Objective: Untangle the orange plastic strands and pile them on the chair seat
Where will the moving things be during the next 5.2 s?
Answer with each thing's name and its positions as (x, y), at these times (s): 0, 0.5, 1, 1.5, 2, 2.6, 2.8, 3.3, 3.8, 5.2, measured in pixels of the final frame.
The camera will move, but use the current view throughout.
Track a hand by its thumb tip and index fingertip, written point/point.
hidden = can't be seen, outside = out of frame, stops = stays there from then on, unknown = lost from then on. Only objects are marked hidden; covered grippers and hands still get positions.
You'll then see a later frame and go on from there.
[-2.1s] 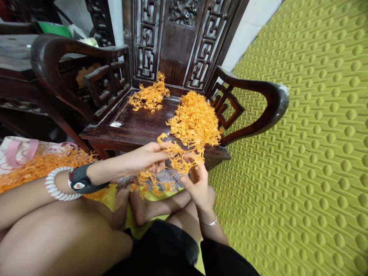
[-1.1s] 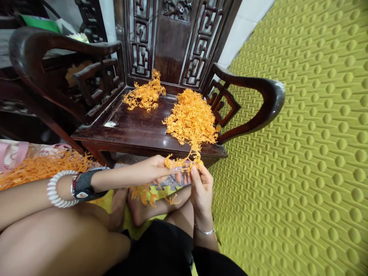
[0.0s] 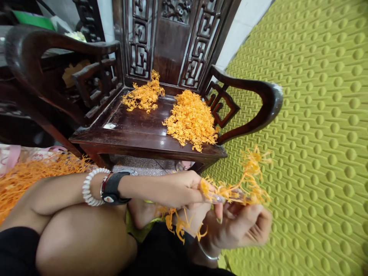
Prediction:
branched orange plastic strand: (227, 192) (199, 178) (199, 181) (194, 184) (185, 174) (181, 189) (188, 203) (193, 200) (196, 190) (178, 197)
left hand: (209, 204)/(213, 221) (197, 177)/(190, 196) (200, 187)/(190, 203) (198, 189)/(193, 204) (184, 176)/(183, 195) (185, 190)/(180, 212) (187, 198)/(181, 222) (203, 202)/(194, 223) (204, 196)/(183, 211) (168, 190)/(148, 217)
right hand: (254, 202)/(242, 208) outside/(367, 272) (225, 189)/(221, 179) (230, 172)/(217, 187) (270, 181)/(264, 174) (212, 171)/(202, 172) (306, 203)/(278, 205) (218, 177)/(196, 187) (235, 161)/(227, 180) (237, 142)/(231, 153)

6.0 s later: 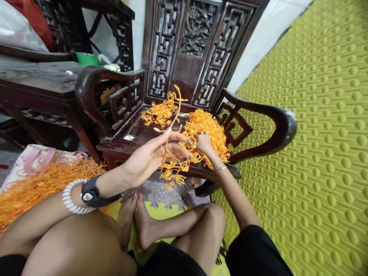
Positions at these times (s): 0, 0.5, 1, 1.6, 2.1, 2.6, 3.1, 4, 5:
branched orange plastic strand: (173, 146) (181, 142) (175, 145) (188, 155) (202, 172) (202, 171) (202, 169) (205, 181) (202, 177)
left hand: (169, 131)/(187, 140) (176, 128)/(197, 127) (165, 123)/(184, 113) (173, 130)/(188, 127) (197, 175)/(193, 175) (196, 170)/(201, 169) (187, 145)/(194, 149) (205, 171)/(201, 194) (206, 187)/(185, 181)
right hand: (188, 140)/(192, 139) (193, 139)/(192, 137) (195, 137)/(186, 139) (220, 147)/(216, 151) (231, 149)/(226, 152) (229, 166)/(209, 160) (213, 171)/(210, 169) (227, 169)/(223, 186) (229, 163)/(220, 175)

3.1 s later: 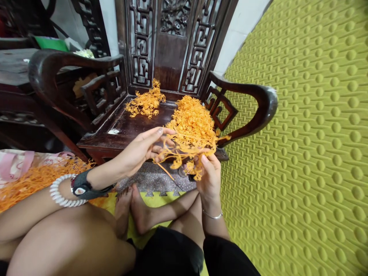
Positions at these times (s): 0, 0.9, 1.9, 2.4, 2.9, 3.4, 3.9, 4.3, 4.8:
branched orange plastic strand: (185, 153) (188, 165) (186, 162) (180, 156) (176, 142) (181, 163) (198, 169) (196, 181) (208, 194)
left hand: (167, 130)/(176, 134) (187, 155)/(185, 177) (189, 171)/(169, 167) (182, 148)/(176, 159) (181, 139)/(177, 148) (183, 162)/(170, 174) (189, 160)/(172, 174) (200, 171)/(179, 180) (205, 179)/(180, 195)
right hand: (197, 155)/(193, 152) (209, 151)/(207, 168) (211, 145)/(204, 157) (219, 143)/(198, 144) (202, 173)/(186, 146) (209, 168)/(202, 190) (278, 195)/(245, 195) (234, 175)/(219, 165) (256, 178)/(236, 190)

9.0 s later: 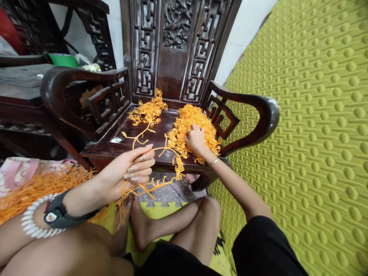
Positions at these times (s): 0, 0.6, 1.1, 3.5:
branched orange plastic strand: (154, 153) (158, 154) (161, 158) (146, 187)
left hand: (151, 148)/(140, 160) (156, 148)/(145, 161) (160, 151)/(151, 161) (148, 183)/(124, 199)
right hand: (186, 133)/(187, 135) (182, 134)/(187, 135) (186, 181)/(186, 143) (281, 221)/(281, 235)

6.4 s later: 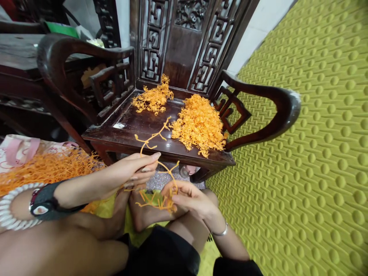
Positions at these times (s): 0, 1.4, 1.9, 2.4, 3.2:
branched orange plastic strand: (158, 163) (162, 200) (90, 132) (34, 130) hidden
right hand: (173, 195)/(163, 193) (195, 229)/(197, 237) unknown

